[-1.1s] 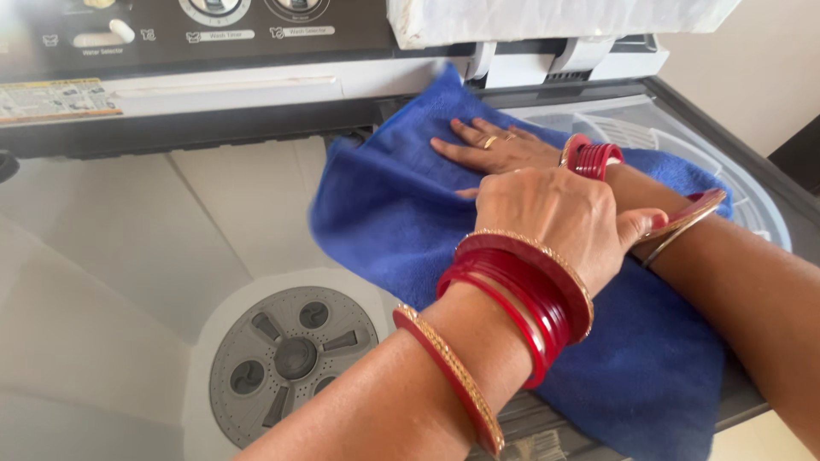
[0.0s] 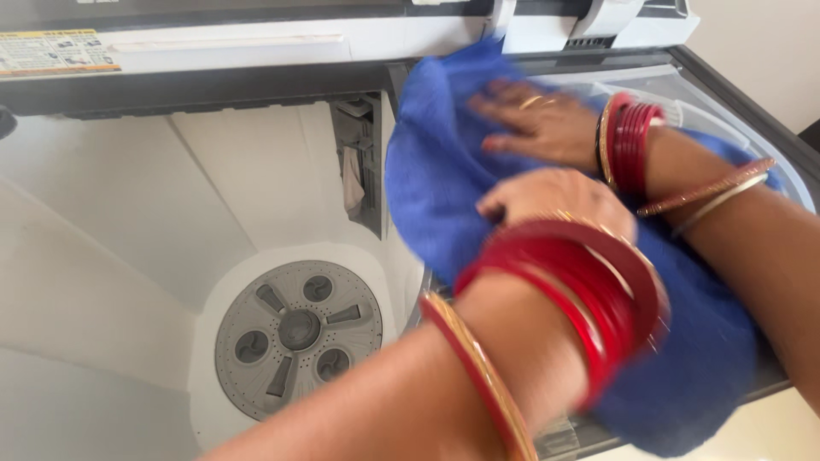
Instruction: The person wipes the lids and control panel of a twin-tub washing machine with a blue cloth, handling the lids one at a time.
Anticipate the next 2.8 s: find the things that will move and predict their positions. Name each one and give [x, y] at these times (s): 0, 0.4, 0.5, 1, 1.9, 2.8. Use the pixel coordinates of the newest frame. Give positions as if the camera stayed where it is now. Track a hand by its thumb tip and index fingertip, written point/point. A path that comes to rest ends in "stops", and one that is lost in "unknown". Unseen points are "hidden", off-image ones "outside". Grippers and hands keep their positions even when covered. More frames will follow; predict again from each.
blue cloth: [512, 192] [530, 205] [491, 201] [499, 211] [616, 191] [704, 235]
left hand: [595, 234]/[561, 197] [597, 234]/[566, 201] [597, 235]/[569, 202] [594, 234]/[570, 205] [584, 228]/[570, 208] [701, 260]/[627, 200]
right hand: [486, 150]/[471, 98] [471, 167]/[437, 124] [476, 180]/[436, 151] [461, 168]/[436, 108] [506, 113]/[511, 70] [697, 149]/[726, 106]

